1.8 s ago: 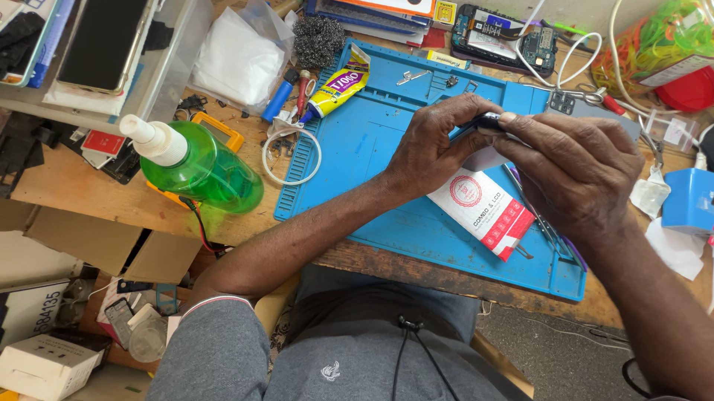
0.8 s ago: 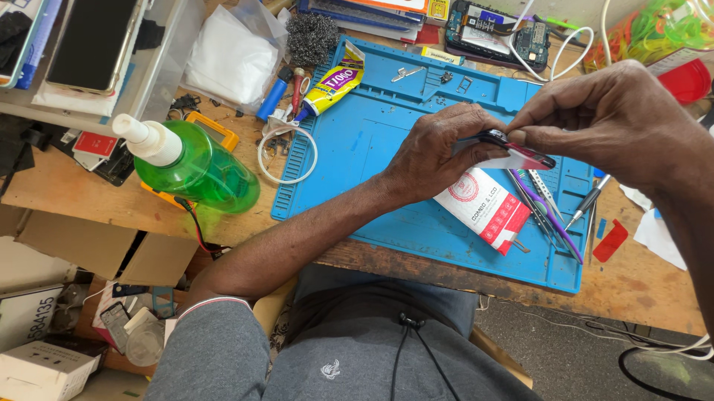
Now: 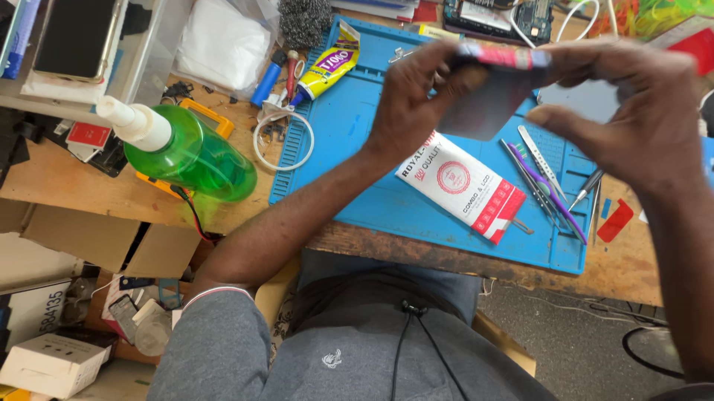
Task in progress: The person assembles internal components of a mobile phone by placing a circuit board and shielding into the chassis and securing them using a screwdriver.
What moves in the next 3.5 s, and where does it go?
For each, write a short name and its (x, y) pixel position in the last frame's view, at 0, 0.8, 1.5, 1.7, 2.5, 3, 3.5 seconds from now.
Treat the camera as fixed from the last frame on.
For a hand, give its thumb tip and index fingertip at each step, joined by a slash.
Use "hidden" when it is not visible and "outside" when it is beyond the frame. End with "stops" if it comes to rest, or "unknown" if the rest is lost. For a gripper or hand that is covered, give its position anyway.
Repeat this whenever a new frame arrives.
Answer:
smartphone with open back: (493, 87) (454, 177) (458, 188) (452, 183) (429, 160) stops
red and white LCD packet: (460, 186) (460, 186) (460, 186) (460, 186) (442, 163) (431, 170) (431, 170)
black and silver screwdriver: (587, 187) (587, 187) (587, 187) (587, 187) (598, 169) (550, 62) hidden
left hand: (479, 82)/(480, 67) (428, 216)/(439, 161) (425, 222)/(455, 169) (418, 206)/(448, 156) (447, 220)/(461, 155) (448, 158)/(459, 105) (390, 188)/(416, 123)
right hand: (532, 111)/(545, 57) (450, 221)/(447, 201) (518, 201)/(529, 174) (552, 190)/(559, 174) (601, 176)/(606, 166) (536, 87)/(602, 39) (538, 128)/(567, 62)

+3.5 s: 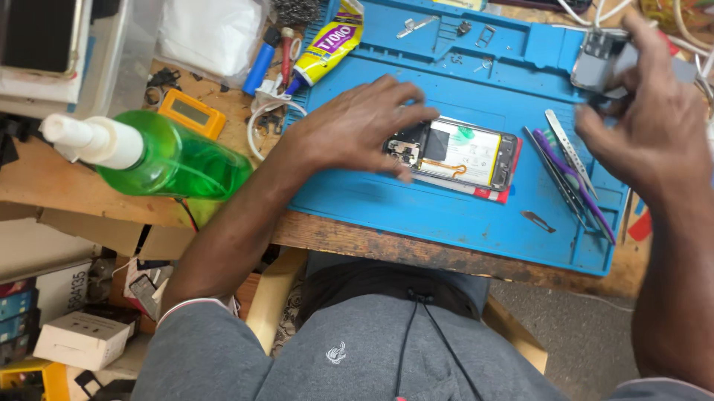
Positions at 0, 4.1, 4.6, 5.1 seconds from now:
white multi-head charging cable: hidden hidden (590, 246) (576, 219)
right hand: (583, 113)/(631, 32) (474, 253)/(464, 227) (583, 228)/(578, 226) (624, 161)/(619, 131)

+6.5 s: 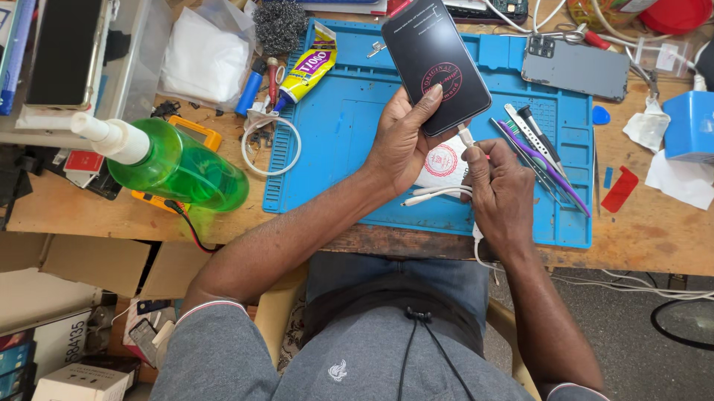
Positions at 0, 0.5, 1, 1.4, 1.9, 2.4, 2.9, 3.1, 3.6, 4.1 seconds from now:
smartphone with open back: (436, 63) (432, 61) (457, 68) (466, 52) (510, 24) (467, 22) (462, 37) (453, 49) (456, 58) (458, 49)
white multi-head charging cable: (473, 217) (463, 212) (459, 224) (458, 198) (471, 177) (453, 182) (455, 171) (447, 209) (441, 196) (442, 213)
red and white LCD packet: (446, 164) (446, 164) (446, 164) (446, 164) (439, 133) (436, 145) stops
left hand: (434, 89)/(437, 83) (439, 98)/(436, 86) (451, 102)/(458, 83) (420, 58)/(432, 49) (407, 169)/(428, 131) (419, 55)/(424, 24) (450, 11)/(458, 22) (420, 20)/(433, 29) (369, 20)/(389, 16) (364, 277)/(376, 275)
right hand: (469, 148)/(466, 161) (465, 147)/(468, 157) (492, 124)/(490, 109) (479, 77)/(477, 61) (512, 76)/(521, 66) (472, 85)/(478, 71) (485, 19)/(490, 27) (466, 64)/(466, 56) (463, 71)/(464, 59) (467, 66)/(470, 56)

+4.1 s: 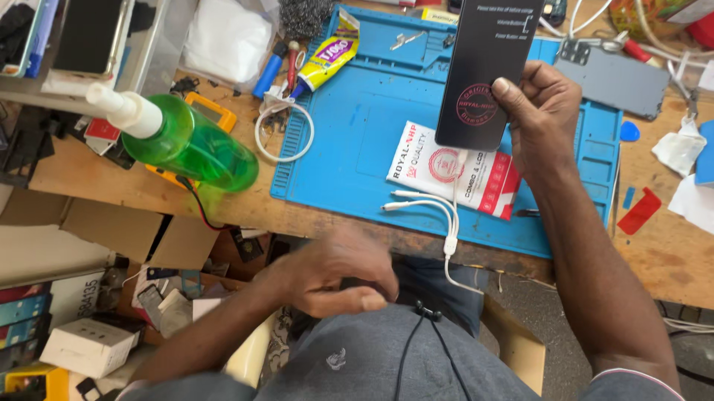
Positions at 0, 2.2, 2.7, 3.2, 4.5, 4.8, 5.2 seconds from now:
smartphone with open back: (489, 67) (484, 63) (473, 78) (476, 79) (466, 110) (463, 110) (465, 99)
white multi-head charging cable: (452, 232) (441, 218) (444, 227) (449, 230) (451, 243) stops
small metal blade: (528, 213) (528, 213) (528, 213) (528, 213) (528, 213) (519, 215) (525, 182)
right hand: (495, 85)/(500, 75) (492, 87)/(500, 77) (478, 97)/(482, 87) (486, 106)/(484, 90) (532, 215)/(527, 197) (542, 230)/(531, 215) (526, 173)/(534, 153)

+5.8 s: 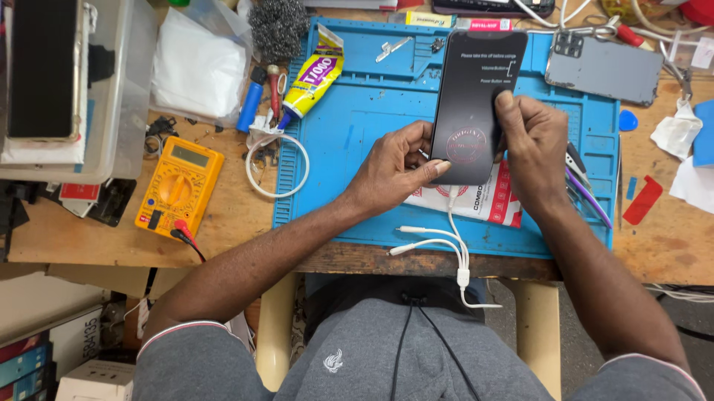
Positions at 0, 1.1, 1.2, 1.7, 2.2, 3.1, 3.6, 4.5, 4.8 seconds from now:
smartphone with open back: (477, 107) (459, 144) (460, 144) (457, 145) (454, 150) (477, 129) (470, 106) (469, 111) (470, 112)
white multi-head charging cable: (462, 262) (454, 286) (456, 285) (448, 281) (449, 284) (450, 274) (456, 263) stops
left hand: (446, 165)/(448, 140) (439, 96)/(443, 80) (441, 95)/(444, 77) (436, 99)/(442, 98) (423, 83)/(434, 108) (454, 126)/(451, 125) (454, 132)/(458, 119) (452, 135)/(455, 124) (452, 136)/(454, 125)
right hand: (494, 113)/(492, 133) (486, 112)/(481, 101) (482, 115)/(478, 107) (481, 116)/(476, 108) (476, 124)/(474, 114) (502, 101)/(499, 94) (480, 124)/(480, 112) (486, 118)/(479, 116) (480, 118)/(478, 116)

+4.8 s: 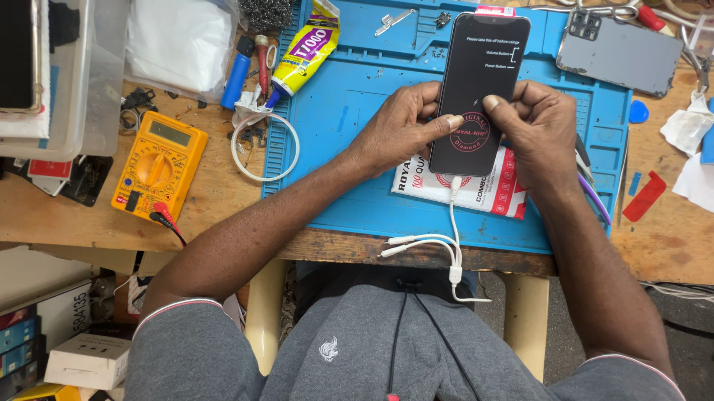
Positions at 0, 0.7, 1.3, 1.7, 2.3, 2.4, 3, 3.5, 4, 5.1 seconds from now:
smartphone with open back: (479, 95) (484, 86) (486, 83) (489, 79) (480, 91) (478, 95) (479, 97) (477, 96) (477, 91) (480, 90)
left hand: (459, 121)/(461, 108) (460, 132)/(463, 110) (460, 135)/(463, 102) (457, 146)/(457, 110) (451, 156)/(454, 121) (451, 158)/(453, 123) (450, 158)/(450, 129) (450, 153)/(452, 125) (455, 158)/(453, 106) (451, 157)/(451, 106)
right hand: (489, 102)/(487, 100) (494, 113)/(495, 91) (486, 148)/(481, 117) (487, 144)/(481, 114) (482, 155)/(477, 132) (483, 156)/(477, 135) (481, 157)/(477, 141) (482, 154)/(475, 136) (479, 162)/(476, 119) (485, 141)/(480, 107)

